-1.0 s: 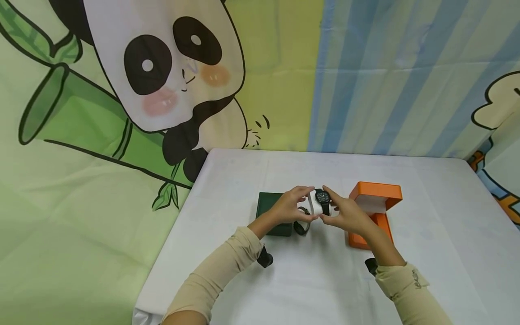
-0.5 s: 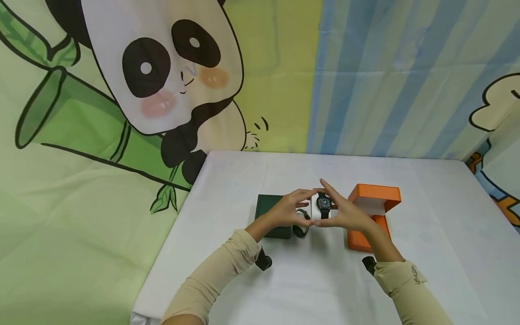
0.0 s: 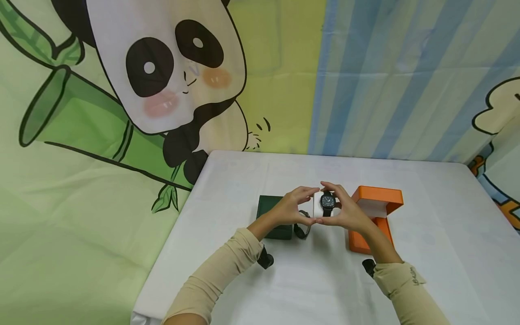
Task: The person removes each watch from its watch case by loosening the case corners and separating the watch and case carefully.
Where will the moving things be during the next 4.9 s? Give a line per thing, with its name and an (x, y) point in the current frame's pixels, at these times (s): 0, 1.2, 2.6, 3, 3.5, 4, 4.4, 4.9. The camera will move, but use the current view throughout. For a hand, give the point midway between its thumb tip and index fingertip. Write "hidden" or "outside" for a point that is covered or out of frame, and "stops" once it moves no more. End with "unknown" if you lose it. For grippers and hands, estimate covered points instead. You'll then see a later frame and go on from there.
black wristwatch: (327, 203) (325, 203) (323, 201) (324, 202) (331, 209) (368, 215) (410, 221) (406, 222)
white watch cushion: (323, 205) (320, 205) (316, 205) (315, 206) (318, 213) (321, 216) stops
left hand: (316, 205) (313, 204) (311, 205) (310, 206) (313, 212) (315, 216) stops
right hand: (317, 202) (317, 203) (319, 204) (321, 205) (326, 206) (368, 214) (403, 216) (404, 220)

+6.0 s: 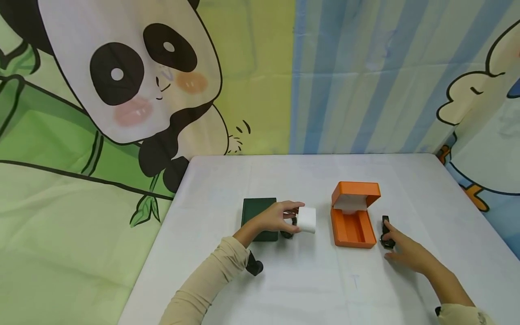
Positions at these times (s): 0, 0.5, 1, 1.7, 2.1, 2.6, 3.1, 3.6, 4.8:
black wristwatch: (387, 233) (400, 224) stops
white watch cushion: (306, 219) (309, 221) (321, 220) (353, 223) (357, 223) (359, 224) stops
left hand: (300, 219) (303, 220) (314, 220) (343, 223) (349, 225) (352, 226) (351, 227) (347, 225) (338, 224)
right hand: (382, 246) (383, 225) (334, 216) (348, 223) (352, 225) (353, 225) (350, 226) (352, 227) (367, 183)

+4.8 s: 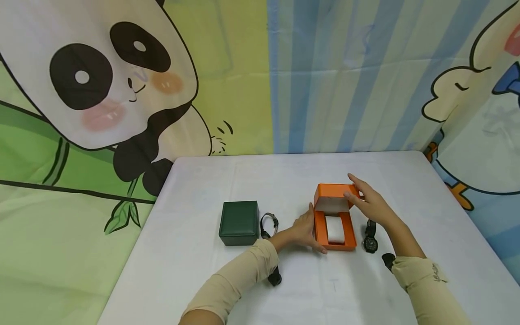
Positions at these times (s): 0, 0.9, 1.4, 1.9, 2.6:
right hand: (346, 186) (344, 208) (346, 218) (345, 224) (346, 235)

